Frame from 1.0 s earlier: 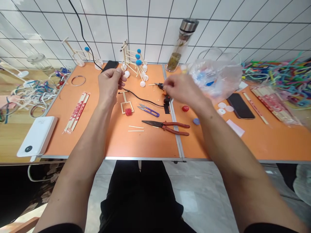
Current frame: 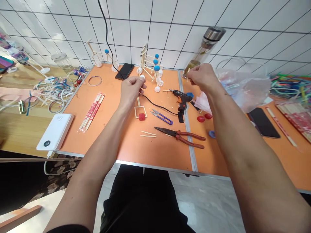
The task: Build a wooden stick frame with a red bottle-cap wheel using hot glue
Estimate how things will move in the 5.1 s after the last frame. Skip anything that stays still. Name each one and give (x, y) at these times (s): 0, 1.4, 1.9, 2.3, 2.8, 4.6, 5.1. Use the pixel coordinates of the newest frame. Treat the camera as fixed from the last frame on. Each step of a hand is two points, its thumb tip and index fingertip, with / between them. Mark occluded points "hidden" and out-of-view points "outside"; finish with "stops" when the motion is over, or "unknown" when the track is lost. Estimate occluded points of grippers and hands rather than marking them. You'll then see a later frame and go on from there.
short wooden stick: (186, 79) (164, 89) (161, 76) (154, 72) (153, 74) (156, 73) (157, 73)
left hand: (145, 76)/(144, 83) (157, 95)/(157, 98) (145, 86)/(147, 85) (147, 85)/(147, 80) (151, 78)/(150, 76) (154, 77)/(151, 74) (155, 76)/(152, 71)
right hand: (186, 77)/(187, 77) (167, 89)/(170, 88) (163, 74)/(165, 74) (156, 65)/(159, 67) (153, 67)/(155, 69) (159, 69)/(156, 70) (159, 67)/(156, 67)

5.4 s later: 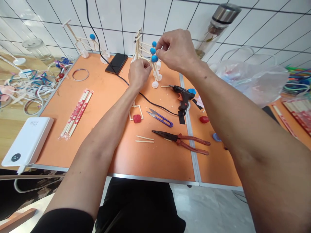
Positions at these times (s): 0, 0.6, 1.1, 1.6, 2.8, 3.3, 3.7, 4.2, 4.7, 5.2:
red-handled pliers: (178, 138) (178, 138) (178, 138) (178, 138) (178, 138) (178, 138) (178, 138) (178, 137) (213, 113) (176, 104)
short wooden stick: (153, 61) (153, 61) (154, 61) (154, 61) (153, 62) (153, 61) (155, 70) (157, 86) (157, 91) (165, 96)
left hand: (151, 68)/(149, 60) (151, 68)/(151, 62) (152, 71)/(150, 69) (151, 71)/(148, 68) (152, 72)/(149, 70) (152, 70)/(150, 67) unknown
right hand: (161, 54)/(156, 55) (157, 58)/(155, 59) (160, 57)/(153, 56) (162, 54)/(155, 54) (161, 57)/(152, 56) (162, 55)/(153, 54) (179, 85)/(173, 86) (185, 144)/(183, 133) (207, 127)/(195, 129) (176, 117)/(173, 121)

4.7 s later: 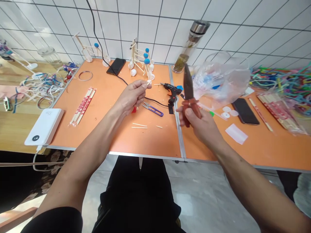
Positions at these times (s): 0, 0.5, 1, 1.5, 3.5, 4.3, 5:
red-handled pliers: (189, 98) (163, 94) (163, 96) (163, 97) (183, 87) (178, 89) (178, 89)
short wooden stick: (147, 83) (153, 88) (155, 92) (154, 91) (141, 63) (143, 66) (143, 65)
left hand: (153, 84)/(149, 88) (156, 87)/(155, 92) (157, 91)/(157, 95) (155, 91)/(156, 94) (145, 66)/(140, 65) (145, 68)/(142, 69) (142, 67)/(142, 69)
right hand: (183, 108)/(178, 113) (161, 102)/(162, 110) (161, 104)/(158, 103) (162, 105)/(158, 101) (175, 91)/(175, 98) (172, 94)/(173, 101) (172, 95)/(172, 100)

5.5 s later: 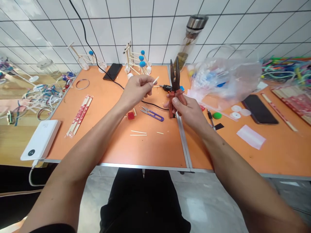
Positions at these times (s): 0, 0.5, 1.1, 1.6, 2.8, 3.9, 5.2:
red-handled pliers: (175, 91) (171, 97) (168, 99) (167, 100) (189, 125) (186, 132) (186, 132)
short wooden stick: (155, 81) (160, 92) (158, 93) (157, 95) (145, 85) (153, 98) (164, 94)
left hand: (153, 86)/(155, 86) (159, 97)/(163, 94) (156, 98)/(160, 96) (156, 99)/(159, 97) (148, 88)/(146, 88) (157, 95)/(152, 102) (143, 128)/(145, 131)
right hand: (170, 95)/(167, 101) (165, 103)/(162, 104) (165, 105)/(161, 103) (166, 106)/(163, 106) (184, 130)/(192, 128) (150, 93)/(156, 96) (165, 84)/(171, 90)

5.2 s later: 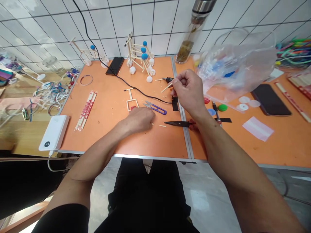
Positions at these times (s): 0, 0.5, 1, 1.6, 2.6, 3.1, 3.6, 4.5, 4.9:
short wooden stick: (167, 87) (165, 90) (170, 92) (161, 94) (153, 95) (153, 96) (154, 95) (160, 91) (162, 91)
short wooden stick: hidden hidden hidden (146, 96) (149, 89) (149, 91) (144, 87) stops
short wooden stick: hidden hidden hidden (144, 96) (147, 90) (147, 92) (142, 88) stops
left hand: (145, 122)/(148, 125) (145, 123)/(149, 128) (149, 122)/(152, 125) (148, 93)/(145, 87) (153, 85)/(149, 84) (154, 85)/(149, 88) (143, 78)/(139, 84) (143, 80)/(137, 84) (146, 80)/(139, 84)
right hand: (168, 77)/(174, 83) (168, 82)/(173, 86) (170, 79)/(176, 83) (156, 92)/(160, 83) (148, 94)/(152, 103) (150, 97)/(152, 104) (151, 93)/(152, 96) (155, 90)/(152, 91) (156, 89)/(156, 89)

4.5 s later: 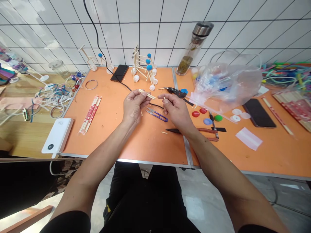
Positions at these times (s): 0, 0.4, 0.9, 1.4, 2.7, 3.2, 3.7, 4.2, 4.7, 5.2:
short wooden stick: (164, 100) (166, 100) (158, 102) (159, 103) (169, 104) (169, 102) (167, 104) (162, 102) (163, 100) (166, 100)
short wooden stick: (148, 94) (150, 95) (152, 97) (153, 98) (154, 108) (156, 113) (154, 99) (153, 97) (154, 98) (155, 98)
short wooden stick: (147, 96) (149, 96) (151, 98) (152, 99) (151, 127) stops
left hand: (149, 89)/(143, 92) (153, 89)/(145, 92) (156, 92)/(150, 95) (158, 94)/(150, 95) (160, 101)/(158, 112) (165, 112)/(159, 114) (161, 95)/(152, 100) (158, 92)/(150, 98) (159, 96)/(155, 100) (169, 104)/(163, 102)
right hand: (160, 99)/(157, 99) (161, 98)/(161, 97) (155, 100)/(158, 104) (156, 100)/(161, 105) (161, 107)/(166, 109) (162, 105)/(163, 106) (166, 95)/(165, 95) (158, 99)/(162, 95) (161, 101)/(162, 95) (164, 103)/(166, 92)

